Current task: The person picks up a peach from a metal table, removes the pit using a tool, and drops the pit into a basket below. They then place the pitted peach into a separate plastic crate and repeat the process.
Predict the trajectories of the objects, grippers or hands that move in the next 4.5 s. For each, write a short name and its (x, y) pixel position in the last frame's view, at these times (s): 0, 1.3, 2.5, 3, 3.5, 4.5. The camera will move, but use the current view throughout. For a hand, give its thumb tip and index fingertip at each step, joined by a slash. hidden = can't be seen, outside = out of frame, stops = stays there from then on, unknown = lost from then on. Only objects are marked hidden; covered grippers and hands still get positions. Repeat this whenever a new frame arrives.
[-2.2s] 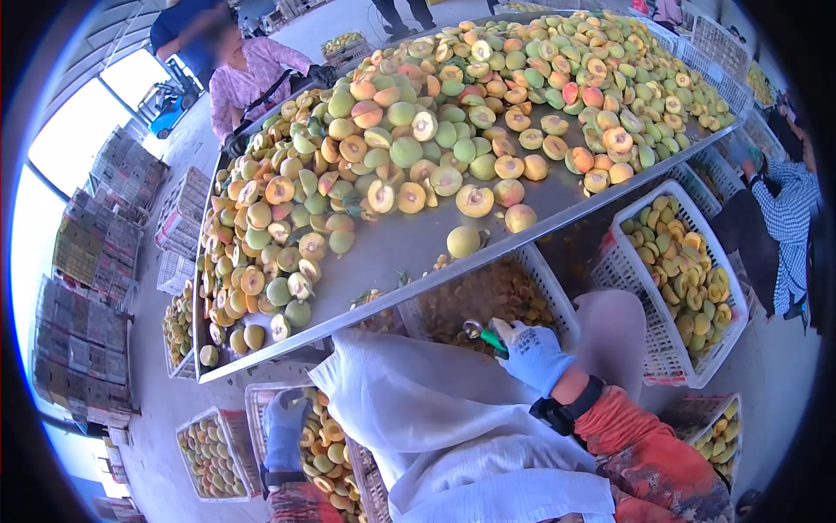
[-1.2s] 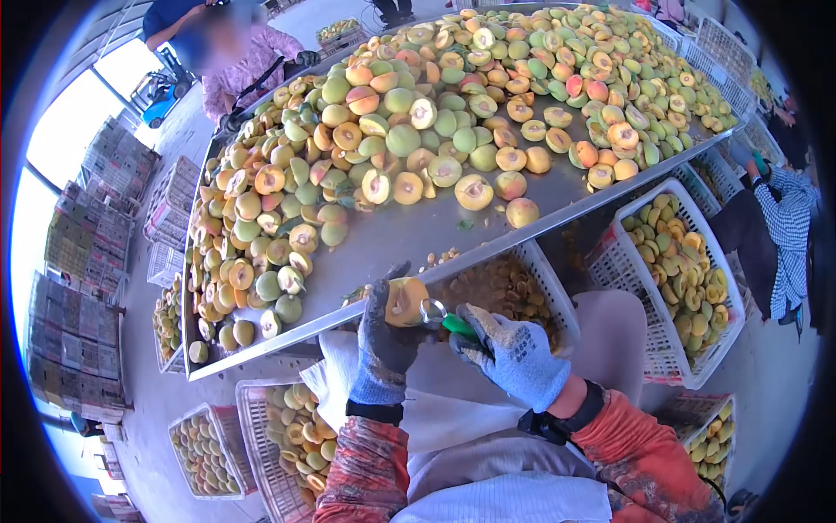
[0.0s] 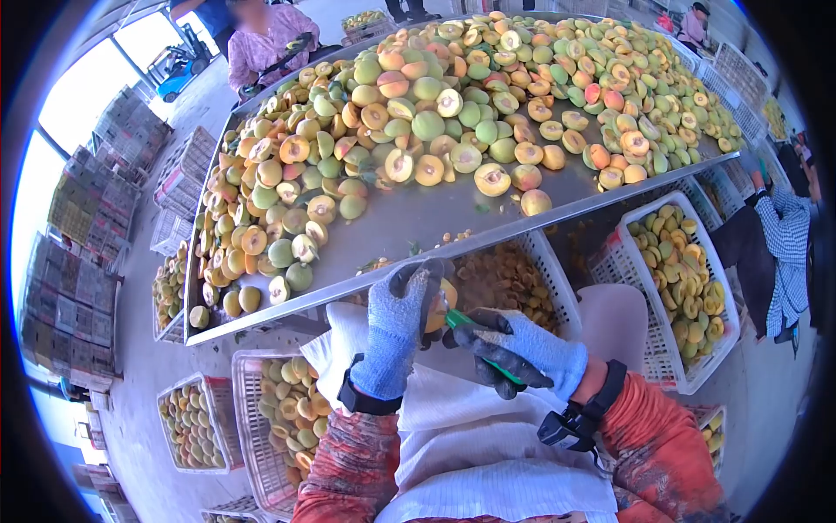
green-handled pitting tool: (458, 320) (511, 309) (415, 337) (423, 358) (527, 319) (410, 316)
pale yellow-green peach half: (278, 290) (274, 283) (386, 326) (412, 329) (309, 369) hidden
green peach half: (299, 276) (299, 276) (299, 276) (299, 276) (299, 276) (372, 299)
left hand: (431, 269)/(439, 266) (283, 291)/(261, 279) (394, 308)/(386, 289) (413, 297)/(422, 294) (303, 340)/(313, 346) (357, 278)/(371, 264)
right hand: (464, 338)/(458, 345) (519, 324)/(513, 317) (418, 360)/(412, 358) (425, 375)/(417, 380) (527, 337)/(538, 313) (416, 339)/(420, 295)

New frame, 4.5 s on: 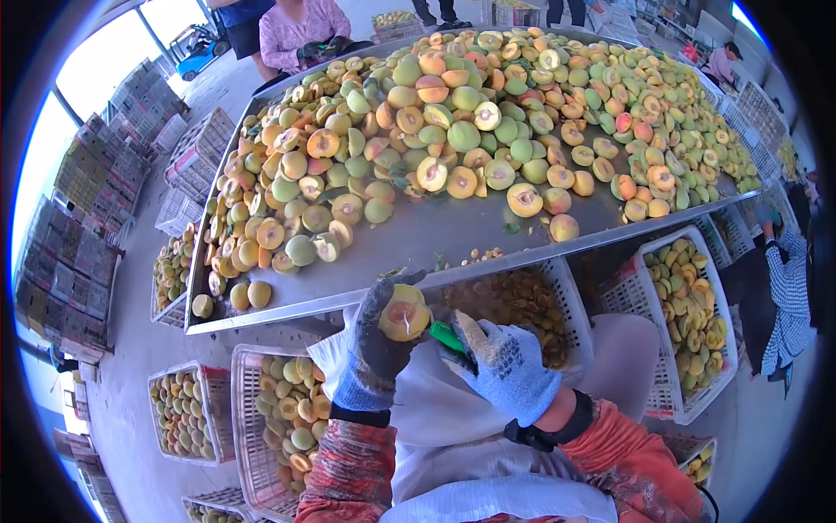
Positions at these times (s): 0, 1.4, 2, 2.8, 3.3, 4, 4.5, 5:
green-handled pitting tool: (445, 336) (486, 375) (524, 369) (480, 355) (523, 331) (447, 345) (456, 366) (482, 351)
green peach half: (404, 314) (479, 344) (474, 325) (344, 367) hidden hidden hidden hidden
pale yellow-green peach half: (327, 246) (327, 246) (327, 246) (327, 246) (330, 242) (405, 317) (427, 349) (459, 340)
left hand: (392, 291)/(403, 276) (469, 312)/(482, 307) (478, 292)/(482, 286) (339, 350)/(348, 342) (326, 250)/(322, 214) (381, 300)/(409, 282) (421, 334)/(426, 311) (440, 318)/(450, 299)
right hand: (449, 359)/(458, 316) (481, 400)/(491, 360) (528, 411)/(501, 386) (483, 385)/(485, 364) (519, 348)/(531, 331) (456, 369)/(462, 322) (468, 389)/(470, 345) (499, 371)/(495, 333)

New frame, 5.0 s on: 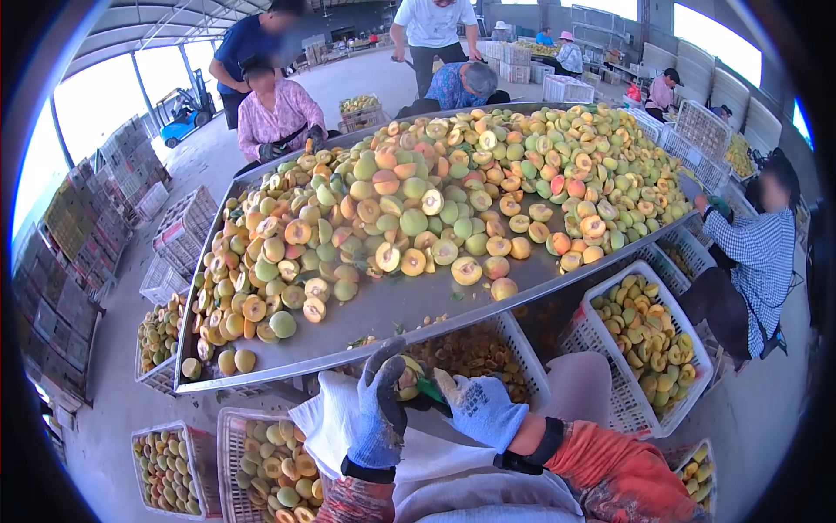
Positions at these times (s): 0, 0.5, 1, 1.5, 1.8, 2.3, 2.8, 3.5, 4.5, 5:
green-handled pitting tool: (428, 388) (432, 386) (433, 404) (435, 386) (427, 406) (440, 402) (440, 390) (437, 406) (427, 385) (432, 366)
pale yellow-green peach half: (406, 378) (404, 375) (411, 388) (414, 372) (428, 383) (446, 384) (418, 375) (416, 391) (417, 362) (423, 358)
left hand: (389, 360)/(398, 348) (395, 362)/(398, 342) (408, 379)/(405, 360) (394, 359)/(400, 343) (411, 378)/(402, 351) (424, 373)/(426, 357) (394, 362)/(411, 346) (411, 374)/(413, 364) (407, 346)/(409, 339) (414, 320)/(416, 314)
right hand: (444, 403)/(437, 373) (446, 403)/(445, 367) (441, 425)/(440, 392) (447, 399)/(442, 370) (441, 424)/(435, 392) (454, 422)/(452, 393) (447, 405)/(451, 381) (433, 430)/(438, 405) (429, 413)/(441, 377) (421, 393)/(430, 364)

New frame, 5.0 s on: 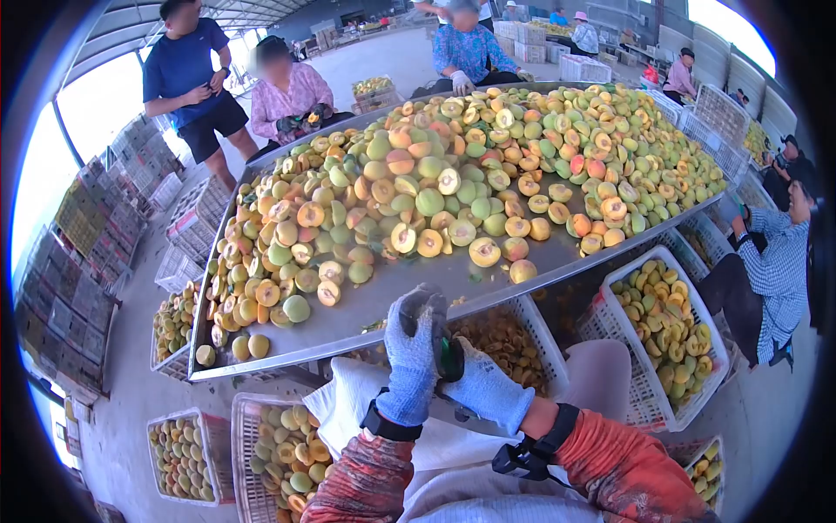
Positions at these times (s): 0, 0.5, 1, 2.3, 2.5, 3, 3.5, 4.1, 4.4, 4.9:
green-handled pitting tool: (447, 353) (455, 368) (468, 355) (464, 356) (460, 372) (450, 375) (463, 361) (513, 348) (495, 348) (500, 353)
pale yellow-green peach half: (437, 345) (444, 341) hidden (444, 341) (450, 339) (437, 349) (451, 334) (442, 325) (470, 335) (318, 397)
left hand: (429, 304)/(430, 298) (432, 314)/(441, 314) (465, 310)/(460, 298) (446, 318)/(441, 300) (440, 323)/(443, 313) (433, 319)/(447, 322) (438, 306)/(457, 304) (420, 300)/(442, 295) (447, 322)/(463, 308) (310, 395)/(320, 382)
right hand: (435, 381)/(445, 350) (453, 395)/(464, 355) (455, 386)/(458, 359) (463, 382)/(467, 354) (454, 397)/(463, 373) (446, 401)/(450, 379) (456, 388)/(453, 374) (507, 364)/(525, 351) (484, 362)/(484, 355) (490, 372)/(487, 351)

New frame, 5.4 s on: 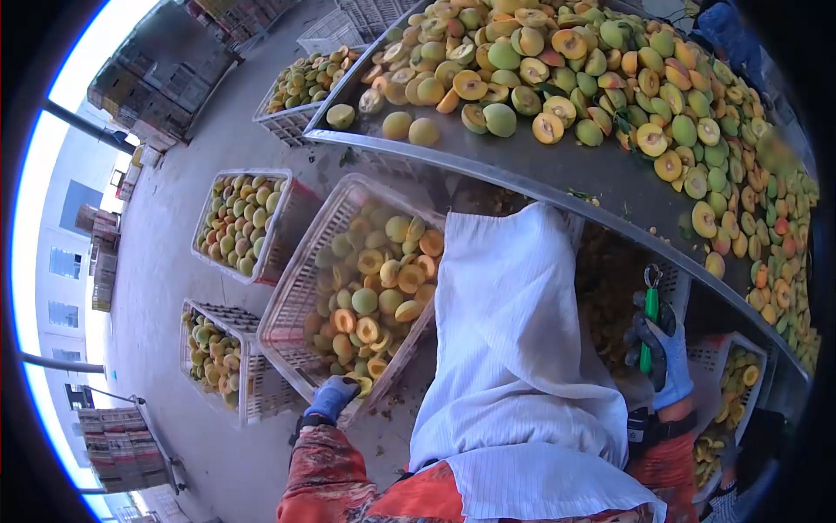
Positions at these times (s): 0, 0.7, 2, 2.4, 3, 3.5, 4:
green-handled pitting tool: (650, 305) (660, 311) (664, 322) (682, 311) (632, 327) (653, 332) (644, 344)
yellow-orange peach half: (423, 132) (432, 117) (667, 287) (656, 321) (649, 302) (656, 299) (661, 309)
left hand: (357, 383)/(353, 377) (444, 125)/(433, 114) (673, 249)/(674, 242) (659, 317)/(658, 294) (652, 272)/(655, 270) (660, 266)/(657, 255) (673, 282)/(673, 277)
right hand: (641, 320)/(640, 299) (650, 325)/(655, 305) (651, 337)/(671, 303) (667, 330)/(689, 302) (631, 347)/(648, 322) (638, 361)/(640, 335) (630, 366)/(648, 335)

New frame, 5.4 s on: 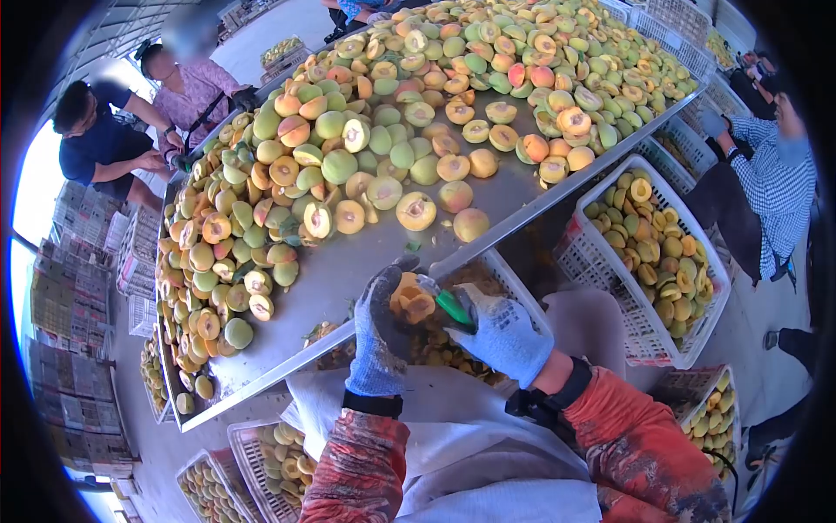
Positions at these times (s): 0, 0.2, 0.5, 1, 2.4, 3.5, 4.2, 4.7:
green-handled pitting tool: (451, 305) (433, 331) (463, 372) (418, 350) (446, 354) (368, 414) (411, 417) (412, 412)
yellow-orange peach half: (411, 298) (404, 309) (386, 301) (403, 377) hidden hidden hidden hidden
large green peach half: (238, 332) (238, 332) (238, 332) (238, 332) (238, 332) (340, 403) (370, 417) (348, 391)
left hand: (396, 277)/(405, 262) (385, 280)/(399, 269) (363, 276)/(381, 267) (404, 372)/(406, 340) (246, 437)/(226, 425) (306, 400)/(315, 376) (359, 416)/(368, 391) (318, 394)/(337, 368)
right hand: (452, 331)/(461, 296) (447, 349)/(443, 313) (484, 370)/(471, 354) (424, 370)/(422, 335) (445, 369)/(444, 336) (386, 436)/(366, 394) (412, 446)/(409, 404) (413, 431)/(424, 401)

